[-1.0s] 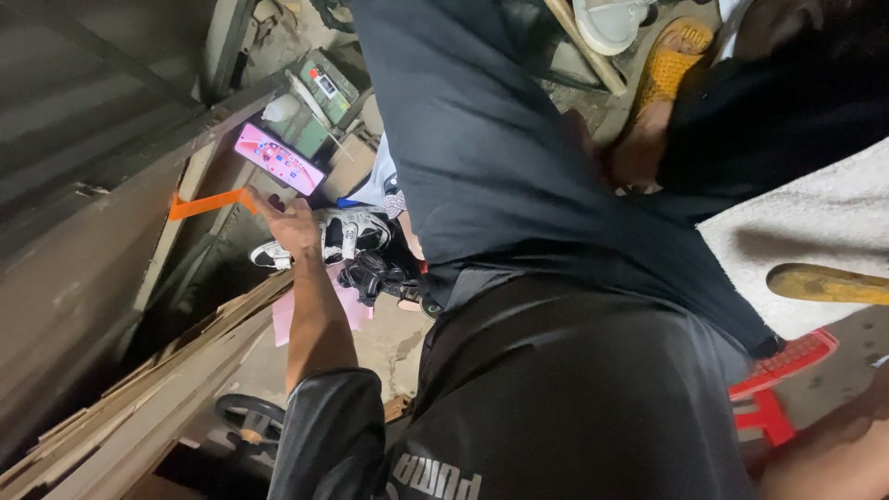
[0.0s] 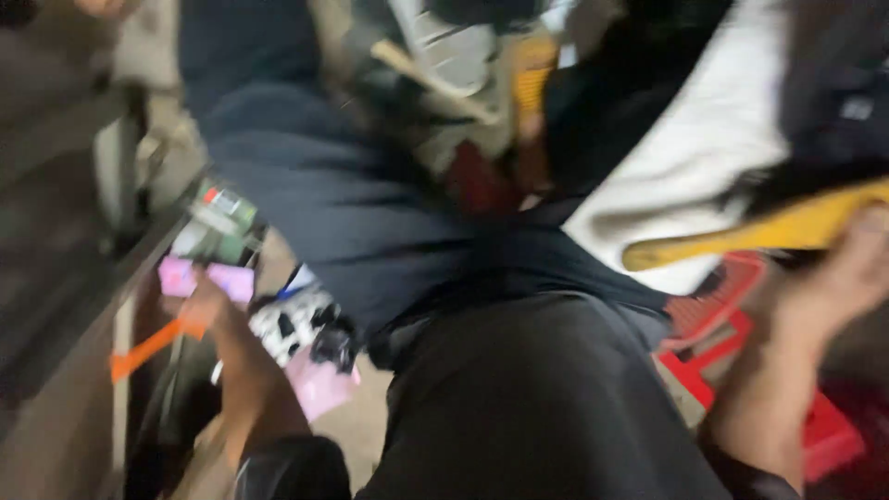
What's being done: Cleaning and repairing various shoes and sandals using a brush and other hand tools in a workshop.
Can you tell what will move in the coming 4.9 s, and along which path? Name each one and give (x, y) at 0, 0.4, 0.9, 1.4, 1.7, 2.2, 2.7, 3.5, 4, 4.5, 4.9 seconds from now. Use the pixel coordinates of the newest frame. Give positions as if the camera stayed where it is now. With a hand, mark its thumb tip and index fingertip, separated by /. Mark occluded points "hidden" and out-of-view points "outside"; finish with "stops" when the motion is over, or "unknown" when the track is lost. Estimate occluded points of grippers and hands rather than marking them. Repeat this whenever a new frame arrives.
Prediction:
yellow wooden shoe brush: (785, 229) (818, 217) (803, 204) (778, 211) (773, 139) (790, 137) (792, 137) (807, 126) (706, 152) outside (888, 186)
black strappy sandal: (833, 104) outside outside outside outside outside (828, 117) (878, 94) outside outside outside
left hand: (193, 259)/(167, 301) (188, 259)/(153, 295) (195, 274)/(152, 279) (708, 242)/(737, 170) (720, 190)/(767, 126) (730, 180)/(795, 127) (735, 209)/(775, 170) (746, 199)/(794, 134) (680, 187)/(697, 134) (875, 165)/outside (841, 193)/outside
right hand: (871, 219)/(876, 202) (886, 209)/outside (833, 205)/outside (844, 204)/outside (867, 194)/outside outside (721, 234)/(881, 156) (772, 194)/outside (792, 193)/outside outside (887, 222)/outside

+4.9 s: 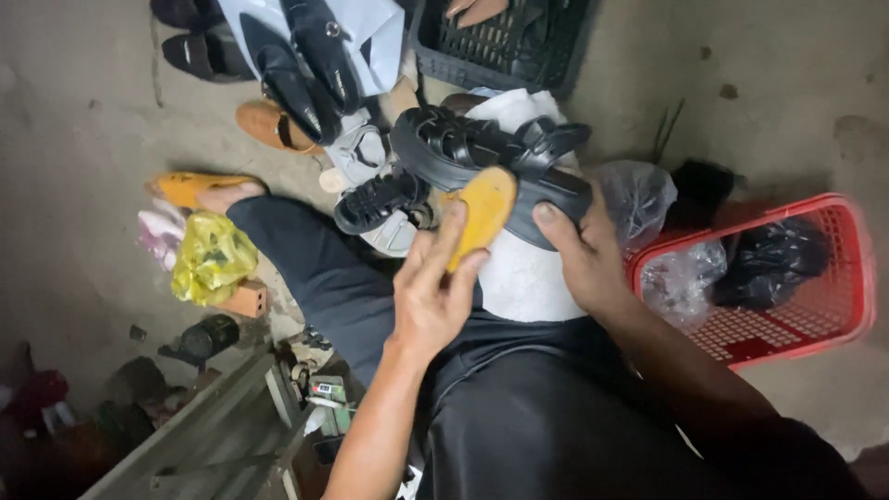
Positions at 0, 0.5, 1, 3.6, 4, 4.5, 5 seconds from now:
yellow wooden shoe brush: (479, 218) (457, 211) (324, 238) hidden (363, 181) (455, 213) (469, 213)
black strappy sandal: (493, 164) (477, 169) (442, 184) (338, 186) stops
brown block-heeled sandal: hidden hidden hidden (552, 131) (472, 181) (470, 181) (459, 174)
left hand: (457, 239)/(432, 200) (457, 248)/(429, 205) (342, 264)/(310, 245) unknown
right hand: (546, 218)/(554, 181) (537, 215)/(536, 178) (493, 224)/(497, 175) (622, 116)/(628, 117) (491, 244)/(497, 174) (493, 263)/(496, 189) (496, 242)/(503, 168)

